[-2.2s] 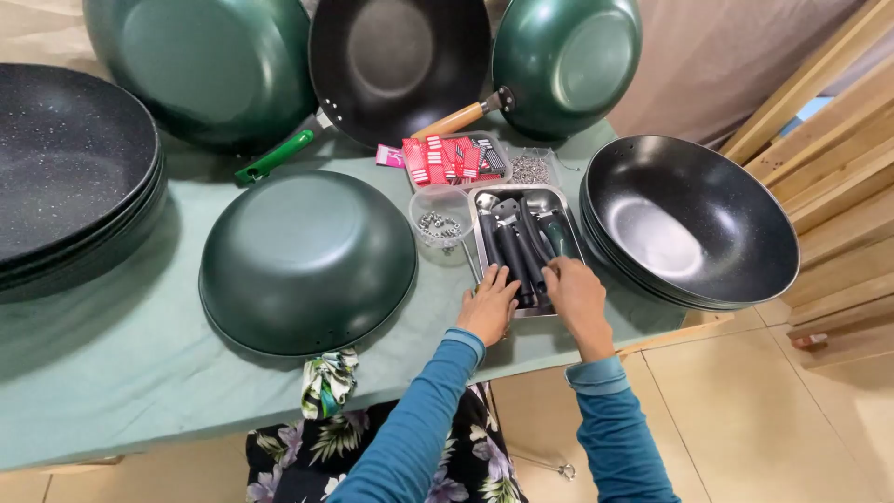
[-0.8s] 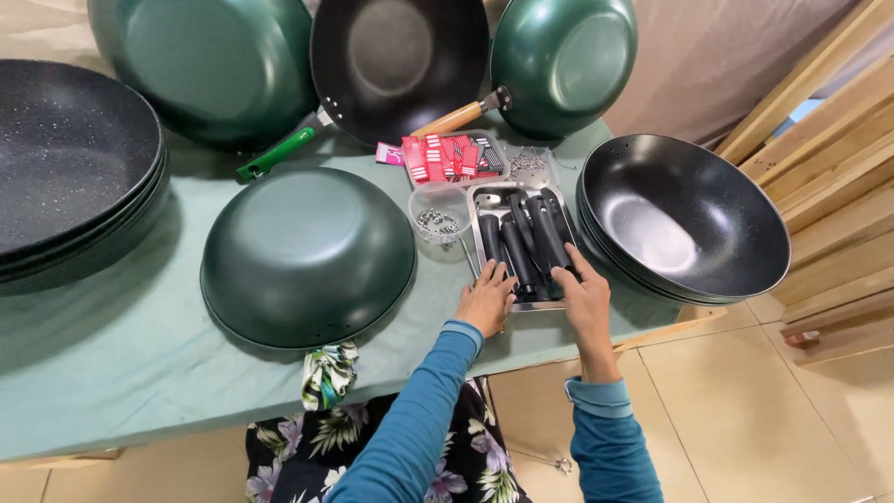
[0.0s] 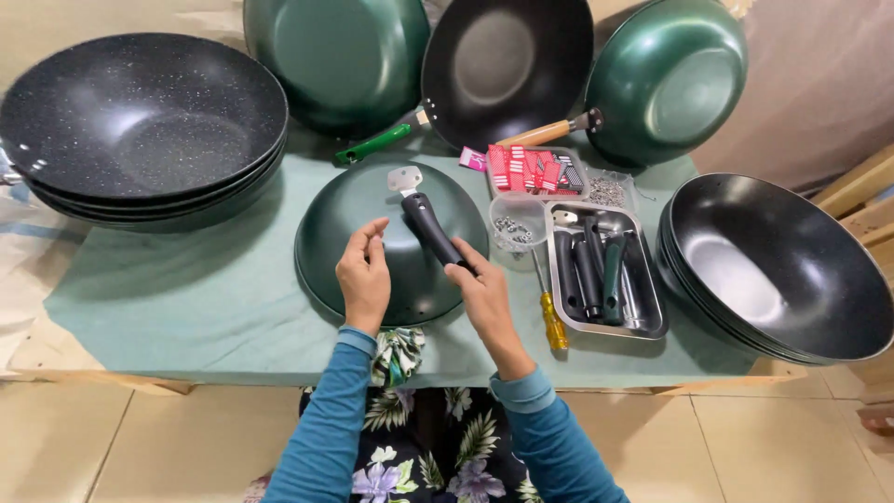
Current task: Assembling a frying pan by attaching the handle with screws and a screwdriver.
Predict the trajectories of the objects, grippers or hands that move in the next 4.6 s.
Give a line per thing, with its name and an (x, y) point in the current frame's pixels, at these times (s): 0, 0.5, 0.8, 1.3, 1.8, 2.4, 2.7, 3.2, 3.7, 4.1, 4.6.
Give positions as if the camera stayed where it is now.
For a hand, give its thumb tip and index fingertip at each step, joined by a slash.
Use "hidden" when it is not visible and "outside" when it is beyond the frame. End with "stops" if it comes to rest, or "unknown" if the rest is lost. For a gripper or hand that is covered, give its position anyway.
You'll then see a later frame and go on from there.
black pan handle with metal bracket: (432, 229) (409, 227) (407, 219) (418, 221) (419, 207) stops
left hand: (373, 238)/(384, 220) (402, 205)/(409, 193) (403, 200)/(408, 186) (434, 179)/(440, 167) (491, 198)/(498, 197) (507, 209)/(506, 219) (501, 206)/(500, 213) (502, 207)/(502, 213) (496, 214)/(497, 214) (497, 206)/(499, 213) (496, 204)/(499, 211)
right hand: (450, 268)/(455, 242) (413, 256)/(418, 238) (411, 249)/(415, 230) (519, 216)/(513, 207) (515, 225)/(513, 218) (511, 208)/(517, 221) (512, 213)/(504, 214) (515, 221)/(512, 221) (515, 219)/(510, 220) (507, 221)/(509, 226) (501, 204)/(510, 225)

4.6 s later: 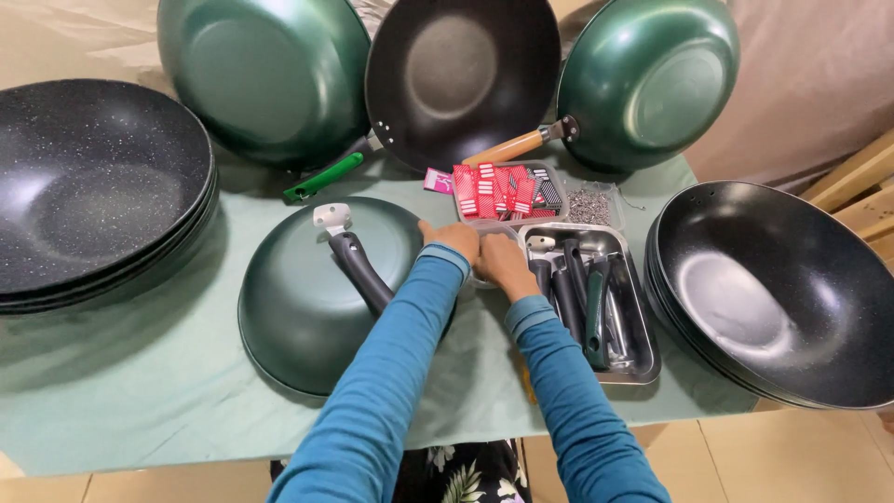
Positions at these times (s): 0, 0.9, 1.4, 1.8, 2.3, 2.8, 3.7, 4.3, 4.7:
black pan handle with metal bracket: (359, 271) (366, 286) (335, 317) (385, 377) outside outside outside outside outside
left hand: (461, 241)/(467, 246) (278, 341)/(294, 320) (323, 389)/(331, 398) (319, 385)/(317, 376) (322, 394)/(319, 421) (316, 399)/(364, 397) (351, 403)/(364, 410) (347, 401)/(363, 406) (344, 399)/(360, 408)
right hand: (469, 238)/(483, 257) (427, 276)/(412, 296) (367, 330)/(379, 360) (409, 415)/(420, 435) outside outside outside outside (439, 501)/outside

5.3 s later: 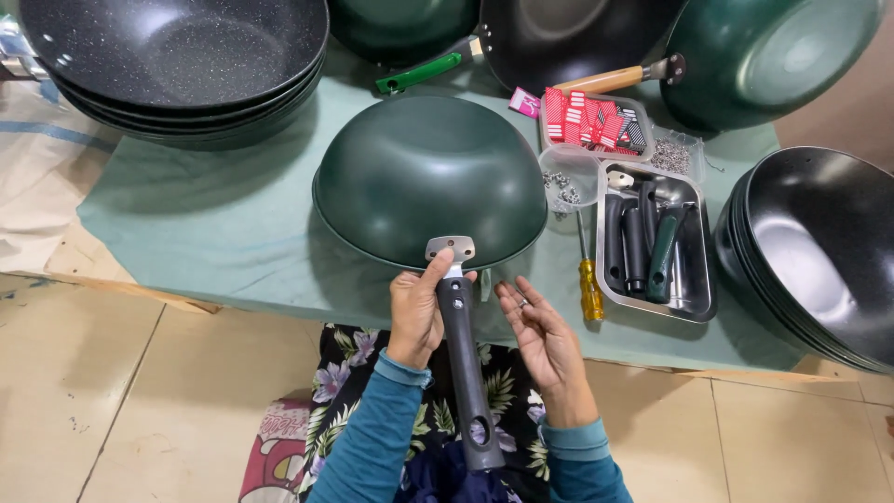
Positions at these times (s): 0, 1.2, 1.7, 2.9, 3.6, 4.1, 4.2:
black pan handle with metal bracket: (462, 352) (460, 338) (457, 339) (460, 335) (457, 334) (463, 335) (466, 336)
left hand: (450, 260)/(450, 255) (449, 240)/(449, 248) (446, 243)/(445, 251) (450, 242)/(446, 239) (441, 240)/(438, 240) (454, 237)/(450, 247) (456, 238)/(452, 251)
right hand: (523, 315)/(518, 282) (455, 253)/(450, 238) (447, 241)/(443, 225) (508, 278)/(503, 261) (454, 232)/(450, 214) (473, 246)/(472, 228) (480, 253)/(481, 234)

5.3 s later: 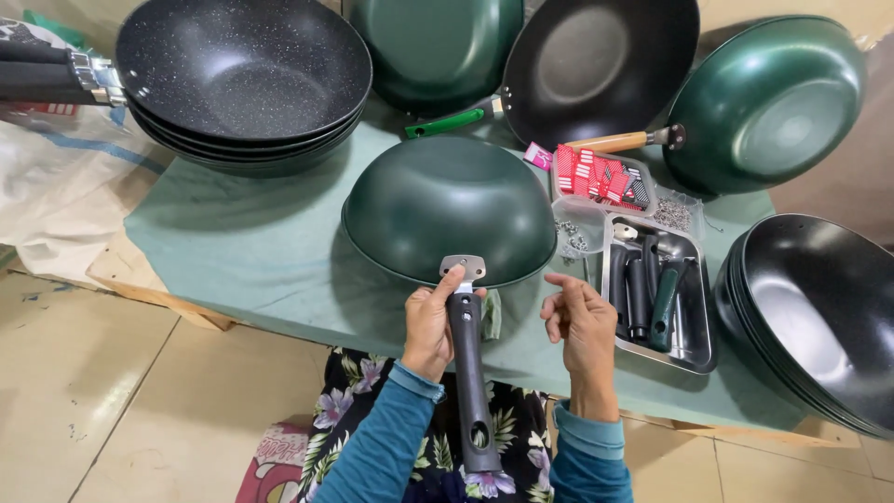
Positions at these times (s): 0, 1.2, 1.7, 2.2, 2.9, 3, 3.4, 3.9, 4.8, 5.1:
left hand: (462, 269)/(448, 293) (469, 258)/(458, 283) (471, 257)/(460, 281) (470, 258)/(462, 279) (462, 262)/(461, 278) (462, 263)/(462, 279) (466, 261)/(467, 279) (459, 257)/(463, 256) (459, 264)/(459, 261) (459, 265)/(458, 262)
right hand: (571, 277)/(550, 276) (471, 254)/(465, 247) (476, 255)/(466, 250) (481, 255)/(468, 250) (474, 252)/(460, 254) (473, 252)/(462, 253) (478, 251)/(464, 251) (473, 248)/(477, 250) (480, 248)/(481, 246) (476, 247)/(474, 244)

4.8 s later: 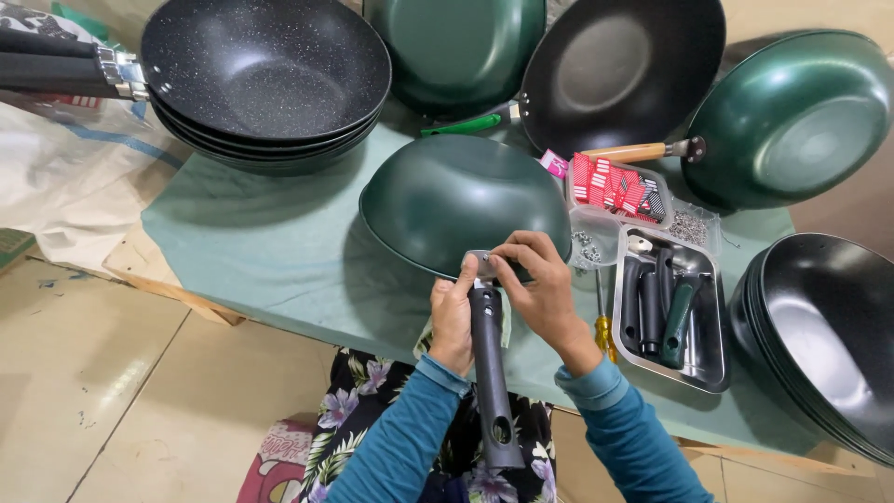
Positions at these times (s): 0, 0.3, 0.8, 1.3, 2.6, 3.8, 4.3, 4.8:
right hand: (495, 254)/(496, 252) (491, 252)/(490, 249) (490, 254)/(490, 255) (490, 261)/(485, 257) (486, 260)/(481, 263) (480, 259)/(499, 261) (507, 272)/(492, 263) (526, 275)/(489, 260)

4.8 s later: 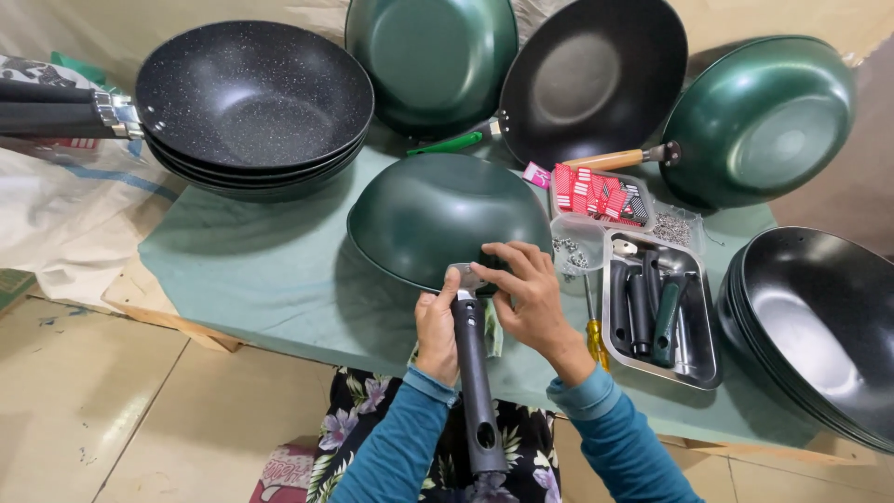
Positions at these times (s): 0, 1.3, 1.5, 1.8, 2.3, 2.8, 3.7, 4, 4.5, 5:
dark green frying pan body: (448, 224) (450, 225) (448, 225) (447, 225) (441, 236) (440, 243) stops
black pan handle with metal bracket: (474, 367) (473, 368) (471, 369) (464, 368) (452, 389) (456, 393) (509, 295) stops
left hand: (455, 274)/(455, 275) (452, 282)/(449, 281) (451, 282)/(449, 280) (451, 277)/(448, 274) (436, 298)/(428, 287) (432, 321)/(406, 309) (551, 255)/(559, 249) (551, 248)/(558, 244) (546, 241)/(561, 236) (546, 245)/(559, 237)
right hand: (509, 284)/(472, 271) (465, 268)/(473, 272) (464, 270)/(472, 273) (458, 272)/(467, 276) (442, 302)/(449, 300) (441, 312)/(446, 312) (579, 250)/(565, 244) (566, 253)/(556, 243) (561, 246)/(560, 243) (567, 235)/(564, 234)

